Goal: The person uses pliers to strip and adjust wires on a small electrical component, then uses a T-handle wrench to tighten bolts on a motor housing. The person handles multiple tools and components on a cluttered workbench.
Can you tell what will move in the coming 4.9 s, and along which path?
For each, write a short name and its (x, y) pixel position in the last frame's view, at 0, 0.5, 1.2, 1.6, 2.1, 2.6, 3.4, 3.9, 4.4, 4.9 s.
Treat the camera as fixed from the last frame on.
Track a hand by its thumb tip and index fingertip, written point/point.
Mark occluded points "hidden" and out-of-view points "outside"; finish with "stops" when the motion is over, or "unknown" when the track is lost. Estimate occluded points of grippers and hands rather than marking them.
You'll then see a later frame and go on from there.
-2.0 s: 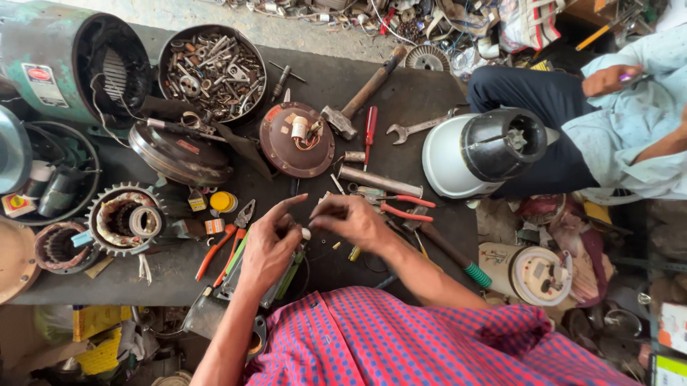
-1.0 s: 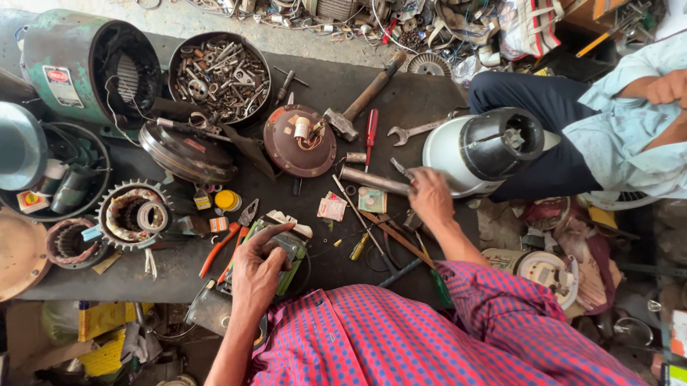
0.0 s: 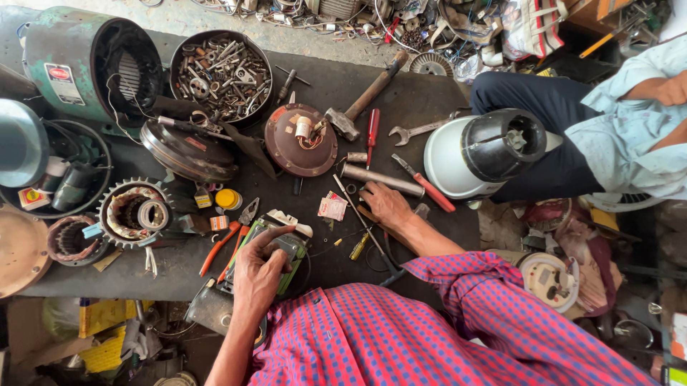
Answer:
folded banknotes: (367, 196) (372, 188) (411, 283) (367, 317) (341, 311) (334, 310) (341, 304) (351, 365) (338, 306) (333, 297)
left hand: (279, 254)/(292, 229) (274, 255)/(287, 228) (260, 232)/(276, 221) (233, 228)/(252, 219) (181, 239)/(203, 226) (175, 241)/(197, 227) (159, 248)/(178, 235) (197, 234)/(213, 227) (209, 235)/(226, 229) (200, 239)/(222, 230)
right hand: (358, 196)/(352, 186) (364, 185)/(366, 176) (415, 276)/(415, 267) (374, 301)/(369, 312) (350, 294)/(351, 294) (336, 290)/(335, 283) (358, 276)/(351, 274) (366, 344)/(357, 340) (346, 293)/(351, 287) (344, 287)/(347, 284)

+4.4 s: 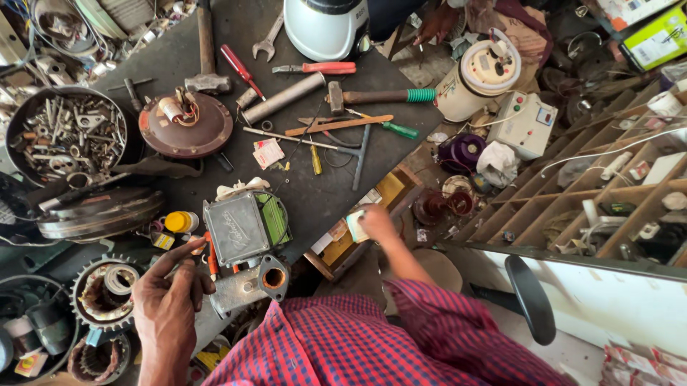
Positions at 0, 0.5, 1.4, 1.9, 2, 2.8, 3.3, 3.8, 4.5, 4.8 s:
red-handled pliers: (315, 69) (315, 69) (315, 69) (315, 69) (315, 69) (315, 69) (308, 64) outside (293, 126) (291, 146)
short thin metal wire: hidden hidden hidden hidden hidden hidden (244, 206) (244, 191) (233, 163) (233, 159)
left hand: (190, 258)/(202, 243) (187, 267)/(199, 247) (199, 245)/(201, 221) (235, 227)/(213, 190) (244, 215)/(217, 180) (242, 258)/(255, 250) (243, 220)/(258, 204) (239, 200)/(258, 188) (228, 179)/(249, 171) (228, 174)/(250, 169)
right hand: (353, 212)/(354, 205) (348, 209)/(350, 205) (381, 181)/(356, 187) (329, 169)/(321, 163) (299, 194)/(287, 185) (279, 101)/(268, 88) (321, 73)/(321, 64) (312, 37)/outside (339, 146)/(300, 138) (330, 162)/(291, 146)

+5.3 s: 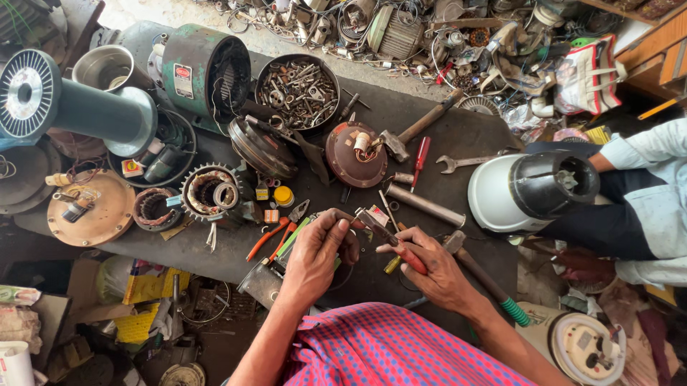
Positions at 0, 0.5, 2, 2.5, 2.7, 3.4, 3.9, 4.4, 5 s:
red-handled pliers: (394, 242) (397, 242) (391, 246) (388, 251) (388, 252) (388, 259) (393, 256) stops
short thin metal wire: (355, 218) (362, 224) (349, 219) (346, 217) (346, 218) (345, 231) (351, 230) (351, 224) (358, 220)
left hand: (345, 218)/(360, 227) (353, 229)/(360, 223) (343, 227)/(338, 186) (338, 229)/(328, 173) (340, 229)/(330, 171) (354, 244)/(335, 175) (347, 237)/(338, 180) (339, 239)/(319, 177) (351, 233)/(349, 212)
right hand: (400, 265)/(393, 244) (408, 262)/(397, 251) (410, 271)/(395, 253) (406, 280)/(390, 253) (406, 281)/(390, 267) (410, 276)/(391, 269) (413, 277)/(399, 265) (412, 285)/(396, 245) (413, 281)/(394, 266)

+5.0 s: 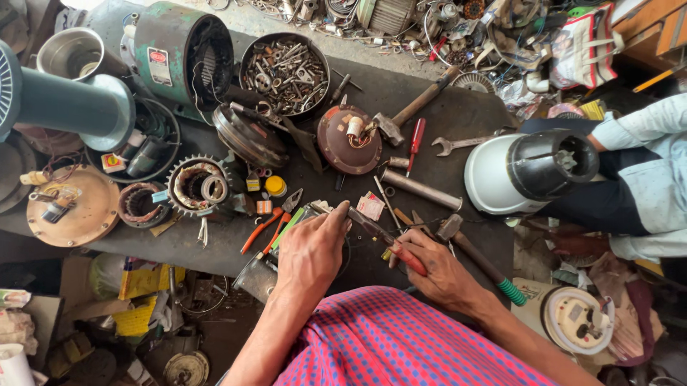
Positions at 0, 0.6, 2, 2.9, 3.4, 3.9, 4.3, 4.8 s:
red-handled pliers: (391, 241) (403, 230) (400, 231) (397, 237) (403, 226) (402, 229) (406, 236) (405, 229)
left hand: (347, 223)/(345, 202) (356, 215)/(360, 210) (359, 221)/(358, 209) (356, 216)/(356, 209) (361, 216)/(361, 214) (365, 219)/(365, 216) (363, 224)/(389, 239) (359, 216)/(381, 229)
right hand: (411, 268)/(391, 254) (412, 252)/(399, 225) (413, 251)/(400, 246) (406, 269)/(387, 234) (412, 243)/(401, 229) (409, 241)/(402, 237) (418, 256)/(403, 255) (415, 249)/(399, 228)

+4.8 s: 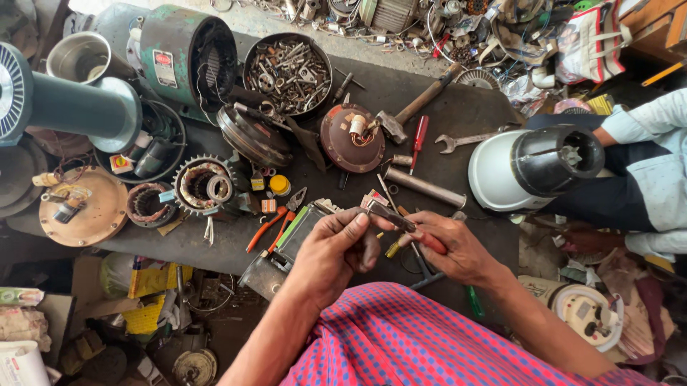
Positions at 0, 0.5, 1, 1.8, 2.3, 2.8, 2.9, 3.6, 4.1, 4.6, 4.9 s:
red-handled pliers: (409, 226) (411, 228) (406, 239) (405, 238) (402, 236) (400, 236) (400, 236) (407, 232) (405, 233) (415, 237) (424, 231)
short thin metal wire: (368, 212) (361, 204) (359, 206) (356, 210) (354, 209) (355, 208) (353, 211) (365, 215) (364, 214) (356, 217) (360, 244)
left hand: (363, 214)/(384, 227) (358, 211)/(370, 215) (357, 213)/(355, 207) (355, 221)/(356, 224) (352, 213)/(365, 222) (354, 212)/(362, 221) (352, 216)/(357, 224) (358, 220)/(379, 232) (358, 218)/(377, 231) (350, 223)/(365, 236) (355, 248)/(366, 263)
right hand: (419, 246)/(402, 225) (426, 267)/(404, 243) (432, 282)/(405, 254) (432, 280)/(416, 271) (425, 273)/(404, 249) (424, 267)/(403, 259) (424, 267)/(403, 256) (415, 246)/(405, 234) (415, 252)/(401, 240) (427, 258)/(426, 241) (434, 257)/(437, 237)

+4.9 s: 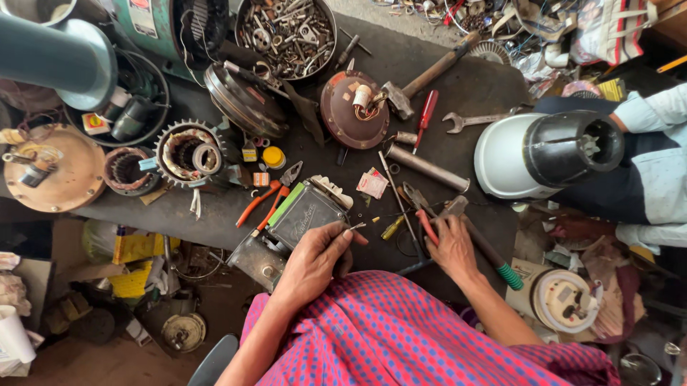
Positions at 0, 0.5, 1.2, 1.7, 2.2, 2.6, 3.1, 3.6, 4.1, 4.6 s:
red-handled pliers: (421, 212) (415, 194) stops
short thin metal wire: (356, 226) (366, 205) hidden hidden hidden hidden hidden hidden hidden hidden
left hand: (351, 230)/(362, 246) (361, 210)/(374, 221) (315, 180)/(320, 166) (315, 184)/(320, 166) (315, 185)/(320, 167) (315, 183)/(320, 166) (316, 183)/(320, 167) (317, 185)/(319, 169) (320, 187)/(319, 168) (324, 188)/(318, 168)
right hand: (428, 239)/(433, 219) (367, 213)/(357, 206) (349, 195)/(343, 185) (348, 192)/(343, 184) (351, 186)/(345, 182) (346, 186)/(342, 182) (355, 192)/(341, 188) (354, 198)/(344, 190) (340, 188)/(342, 184) (344, 192)/(340, 184)

